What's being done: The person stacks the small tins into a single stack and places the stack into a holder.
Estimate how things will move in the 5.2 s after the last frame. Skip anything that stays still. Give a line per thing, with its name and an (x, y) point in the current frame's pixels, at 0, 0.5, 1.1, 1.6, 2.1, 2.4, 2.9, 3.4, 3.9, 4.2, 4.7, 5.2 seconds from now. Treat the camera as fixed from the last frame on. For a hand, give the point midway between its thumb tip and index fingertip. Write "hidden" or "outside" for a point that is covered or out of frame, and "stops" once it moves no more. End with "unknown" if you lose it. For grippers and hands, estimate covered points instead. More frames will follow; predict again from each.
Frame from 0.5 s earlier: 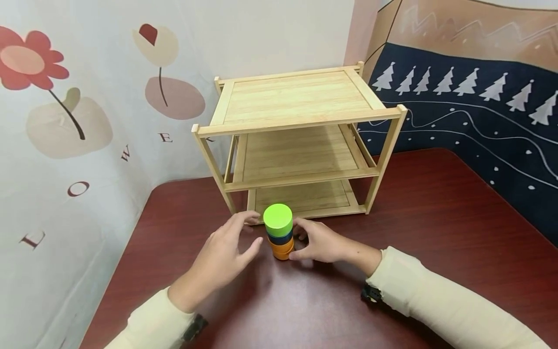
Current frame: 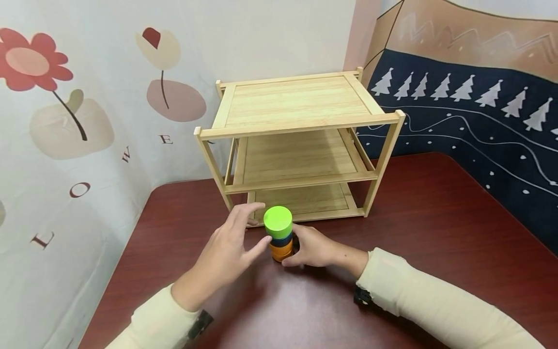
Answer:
stack of green, blue and orange tins: (279, 236) (281, 236) (286, 236) (292, 231) (295, 223) (291, 216) (292, 199) (292, 180) (292, 152) (291, 129) (286, 94) (283, 74)
left hand: (260, 224) (270, 227) (278, 230) (283, 228) (285, 218) (282, 209) (284, 189) (282, 164) (284, 132) (281, 101) (278, 60) (274, 34)
right hand: (272, 249) (271, 250) (278, 253) (284, 250) (288, 244) (285, 239) (288, 225) (288, 209) (286, 186) (284, 168) (277, 137) (275, 116)

